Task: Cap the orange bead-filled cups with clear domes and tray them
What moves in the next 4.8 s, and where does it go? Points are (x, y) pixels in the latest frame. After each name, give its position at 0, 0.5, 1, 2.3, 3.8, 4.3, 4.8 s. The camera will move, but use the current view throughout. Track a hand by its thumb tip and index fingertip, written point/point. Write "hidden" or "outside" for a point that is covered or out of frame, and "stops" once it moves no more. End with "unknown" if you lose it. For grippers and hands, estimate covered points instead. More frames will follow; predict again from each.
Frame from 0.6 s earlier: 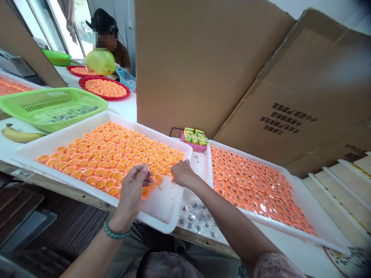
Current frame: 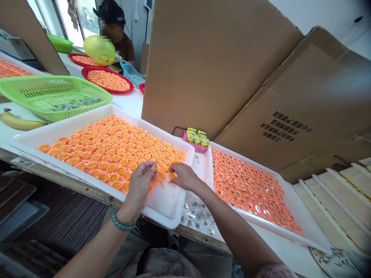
left hand: (158, 165)/(157, 164) (171, 173)/(170, 172) (170, 174)/(169, 172) (174, 177)/(169, 177) (172, 172)/(169, 174) stops
right hand: (170, 182)/(170, 174) (171, 185)/(165, 177) (172, 193)/(168, 182) (199, 205)/(195, 207) (184, 183)/(185, 175) (182, 182)/(183, 178) (185, 182)/(185, 178)

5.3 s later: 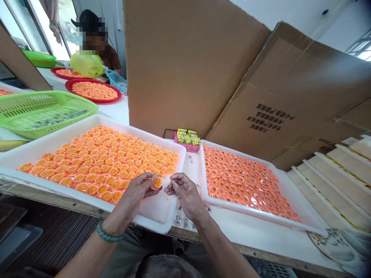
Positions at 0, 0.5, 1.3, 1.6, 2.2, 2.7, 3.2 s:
orange bead-filled cup: (157, 183) (156, 183) (157, 183) (158, 184) (147, 176) (145, 174) (152, 177)
clear printed dome lid: (170, 188) (170, 186) (167, 182) (162, 211) hidden hidden (168, 190)
left hand: (158, 176)/(158, 178) (158, 176)/(157, 178) (158, 176)/(159, 178) (164, 182)/(159, 177) (149, 173)/(143, 169) (148, 172)/(143, 169) (154, 175)/(152, 173)
right hand: (173, 182)/(171, 178) (171, 184)/(172, 179) (167, 181)/(168, 180) (161, 179)/(160, 178) (154, 212)/(153, 208) (157, 200)/(154, 204) (170, 188)/(166, 178)

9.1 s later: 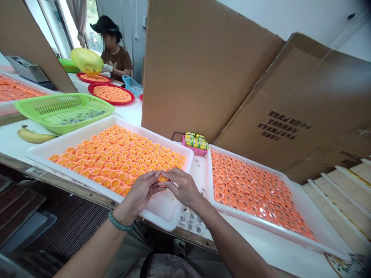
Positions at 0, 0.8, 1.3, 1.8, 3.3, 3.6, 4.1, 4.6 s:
orange bead-filled cup: (163, 178) (166, 177) (164, 178) (165, 185) (167, 182) (167, 183) (168, 185) (167, 186)
clear printed dome lid: hidden hidden hidden hidden (176, 180) (175, 179) (168, 183) (167, 185)
left hand: (163, 174)/(165, 174) (167, 176)/(167, 173) (163, 174)/(162, 174) (171, 180)/(167, 183) (166, 176)/(171, 177) (168, 177)/(171, 177) (172, 180)/(173, 181) (171, 181)/(174, 181)
right hand: (164, 183)/(159, 175) (168, 185)/(166, 178) (172, 188)/(168, 188) (192, 197)/(190, 199) (179, 181)/(176, 172) (177, 182)/(177, 179) (170, 182)/(170, 178) (170, 183)/(168, 179)

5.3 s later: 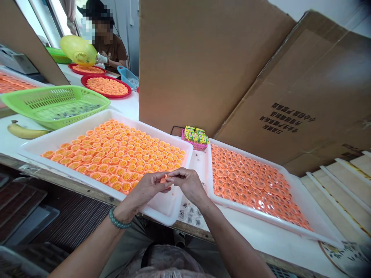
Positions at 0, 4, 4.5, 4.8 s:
orange bead-filled cup: (165, 180) (300, 196) (299, 197) hidden
clear printed dome lid: (165, 178) (301, 196) (300, 197) hidden
right hand: (167, 178)/(167, 177) (304, 195)/(307, 197) unknown

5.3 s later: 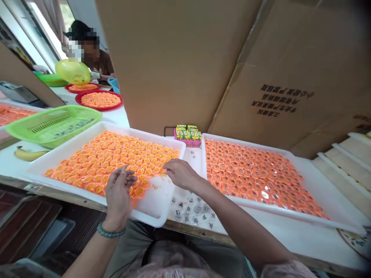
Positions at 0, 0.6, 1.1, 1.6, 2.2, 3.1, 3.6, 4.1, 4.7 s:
orange bead-filled cup: hidden (157, 175) (146, 177) (147, 179) (148, 179) (152, 184) (150, 181) (150, 186) (151, 183)
left hand: (128, 170)/(126, 169) (126, 169)/(128, 168) (147, 177)/(149, 171) (147, 176)/(151, 173) (146, 177)/(148, 172) (154, 179)/(157, 178) (154, 179)/(155, 177) (156, 180)/(155, 181) (153, 177)/(155, 179)
right hand: (165, 171)/(162, 172) (157, 178)/(155, 175) (151, 182)/(144, 176) (154, 188)/(146, 179) (157, 193)/(150, 191) (158, 188)/(155, 187) (178, 176)/(174, 174) (191, 198)/(187, 196) (179, 186)/(179, 181)

